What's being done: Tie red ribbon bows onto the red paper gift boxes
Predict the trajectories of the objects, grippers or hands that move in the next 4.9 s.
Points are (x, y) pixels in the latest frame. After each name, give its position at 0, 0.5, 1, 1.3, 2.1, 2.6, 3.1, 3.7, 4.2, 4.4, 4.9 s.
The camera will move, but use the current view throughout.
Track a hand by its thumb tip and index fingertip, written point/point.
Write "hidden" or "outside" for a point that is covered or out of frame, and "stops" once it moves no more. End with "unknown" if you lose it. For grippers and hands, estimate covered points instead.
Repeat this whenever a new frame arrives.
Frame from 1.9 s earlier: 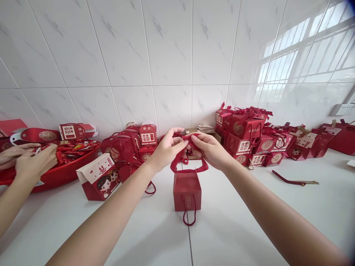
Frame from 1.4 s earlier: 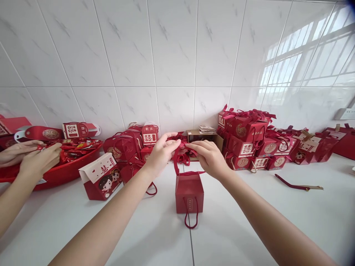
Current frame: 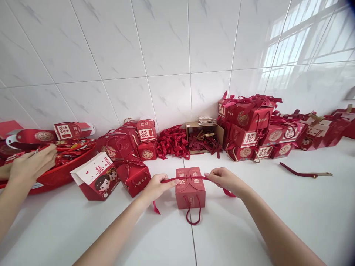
red satin ribbon: (189, 177) (197, 172) (194, 165) (190, 164) (185, 169) (192, 167) (189, 171) (188, 173) (189, 171) (190, 174) (186, 179)
left hand: (179, 180)/(164, 185) (188, 181)/(186, 175) (187, 164)/(186, 168) (184, 166)/(182, 171) (183, 158)/(181, 171) (191, 167)/(190, 162) (189, 174)/(185, 176) (185, 173)/(184, 176) (188, 172)/(188, 173) (188, 174)/(188, 176) (186, 178)/(188, 181)
right hand: (204, 173)/(217, 182) (207, 168)/(210, 176) (200, 168)/(197, 167) (190, 165)/(189, 169) (190, 172)/(187, 176) (190, 169)/(197, 181) (192, 169)/(196, 168) (191, 173)/(189, 178) (190, 171)/(187, 176) (197, 168)/(193, 176) (200, 186)/(206, 191)

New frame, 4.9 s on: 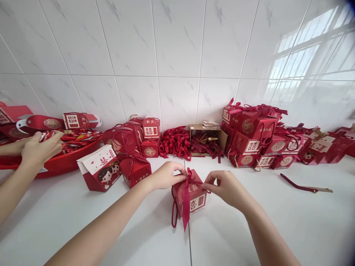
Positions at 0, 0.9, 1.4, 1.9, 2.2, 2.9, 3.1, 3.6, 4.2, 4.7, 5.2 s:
red satin ribbon: (188, 178) (189, 182) (189, 184) (189, 185) (189, 184) (191, 186) (192, 185) (191, 179) (193, 176) (192, 176) (191, 180)
left hand: (188, 178)/(190, 180) (185, 175)/(191, 173) (185, 182)/(187, 177) (187, 179)/(186, 179) (185, 186)/(187, 183) (189, 181)/(186, 183) (188, 184)/(184, 186) (186, 180)/(185, 182) (197, 173)/(191, 178) (195, 177)/(188, 176) (190, 169)/(189, 178)
right hand: (202, 186)/(207, 192) (199, 178)/(188, 182) (203, 181)/(185, 188) (202, 181)/(186, 188) (204, 181)/(186, 190) (201, 181)/(187, 190) (201, 180)/(187, 190) (200, 177)/(198, 171) (199, 172)/(198, 167) (202, 169)/(205, 165) (190, 179)/(190, 178)

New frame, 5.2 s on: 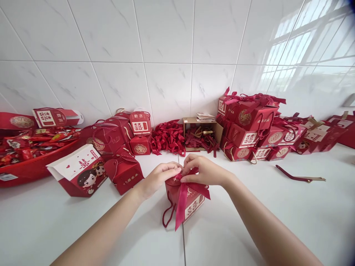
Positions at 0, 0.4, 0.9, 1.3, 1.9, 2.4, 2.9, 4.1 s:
red paper gift box: (186, 198) (186, 198) (182, 198) (181, 194) (183, 194) (184, 195) (185, 196) (310, 76)
red satin ribbon: (183, 182) (181, 183) (183, 178) (183, 174) (183, 177) (178, 179) (180, 180) (320, 46)
left hand: (181, 169)/(180, 180) (181, 172)/(172, 180) (185, 175)/(181, 175) (184, 174)/(174, 173) (186, 178)/(175, 175) (176, 160)/(185, 166) (178, 164)/(181, 174) (167, 168)/(168, 163)
right hand: (182, 181)/(182, 179) (182, 184)/(186, 185) (192, 178)/(193, 171) (192, 172)/(194, 171) (195, 170)/(202, 164) (181, 179)/(181, 178) (182, 181)/(184, 183) (329, 42)/(330, 47)

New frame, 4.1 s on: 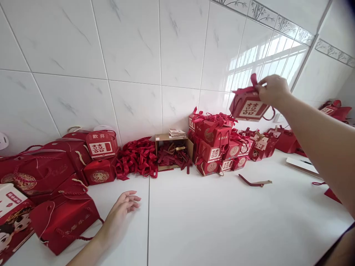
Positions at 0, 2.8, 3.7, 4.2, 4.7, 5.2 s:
red paper gift box: (250, 106) (230, 141) stops
red satin ribbon: (251, 86) (232, 129) stops
red paper gift box: (65, 219) (115, 226) (95, 238) stops
red satin ribbon: hidden hidden (125, 201) (148, 182) (180, 157) (188, 179)
left hand: (132, 202)/(135, 194) (108, 212)/(106, 205) (122, 211)/(138, 188) (85, 195)/(80, 204) unknown
right hand: (253, 87)/(255, 90) (158, 163)/(161, 171) (125, 200)/(125, 196) (172, 181)/(175, 179) (220, 140)/(215, 144) (240, 130)/(233, 129)

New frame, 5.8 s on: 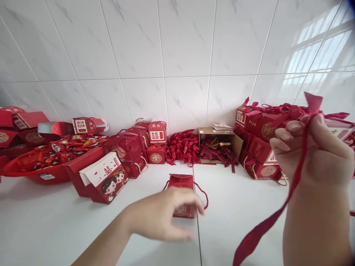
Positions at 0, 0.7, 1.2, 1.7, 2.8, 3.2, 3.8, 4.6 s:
red paper gift box: (183, 194) (180, 200) (177, 203) (176, 204) (175, 205) (176, 204) (177, 201) (192, 206)
red satin ribbon: (288, 198) (241, 221) (233, 211) (233, 214) (230, 209) (223, 205) (206, 182) (209, 208)
left hand: (186, 234)/(200, 221) (174, 183)/(179, 165) (184, 189)/(188, 184) (185, 188)/(187, 187) (181, 185)/(184, 190) (178, 174)/(181, 177) (171, 184)/(171, 180) (178, 189)/(179, 184)
right hand: (312, 118)/(307, 124) (216, 172)/(216, 179) (199, 179)/(204, 186) (194, 184)/(204, 190) (188, 185)/(200, 190) (183, 175)/(180, 174) (249, 151)/(248, 156) (178, 181)/(184, 187)

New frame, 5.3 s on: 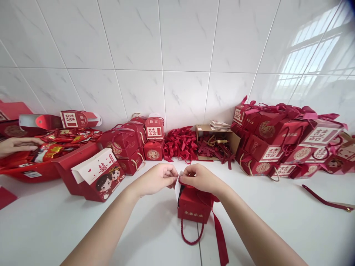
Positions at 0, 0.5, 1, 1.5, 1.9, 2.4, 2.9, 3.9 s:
red paper gift box: (195, 202) (193, 201) (193, 201) (190, 207) (190, 205) (190, 203) (187, 208) (199, 232)
red satin ribbon: (214, 202) (206, 192) (203, 185) (206, 189) (199, 192) (197, 186) (191, 185) (209, 190)
left hand: (181, 178)/(178, 181) (173, 181)/(172, 184) (174, 170)/(172, 172) (185, 188)/(174, 193) (180, 188)/(169, 199) (170, 220)/(170, 224) (154, 175)/(155, 179) (184, 137)/(183, 133)
right hand: (183, 180)/(186, 185) (184, 173)/(186, 179) (209, 185)/(212, 184) (214, 192)/(212, 192) (212, 194)/(216, 198) (210, 215)/(211, 222) (234, 174)/(221, 171) (227, 129)/(218, 134)

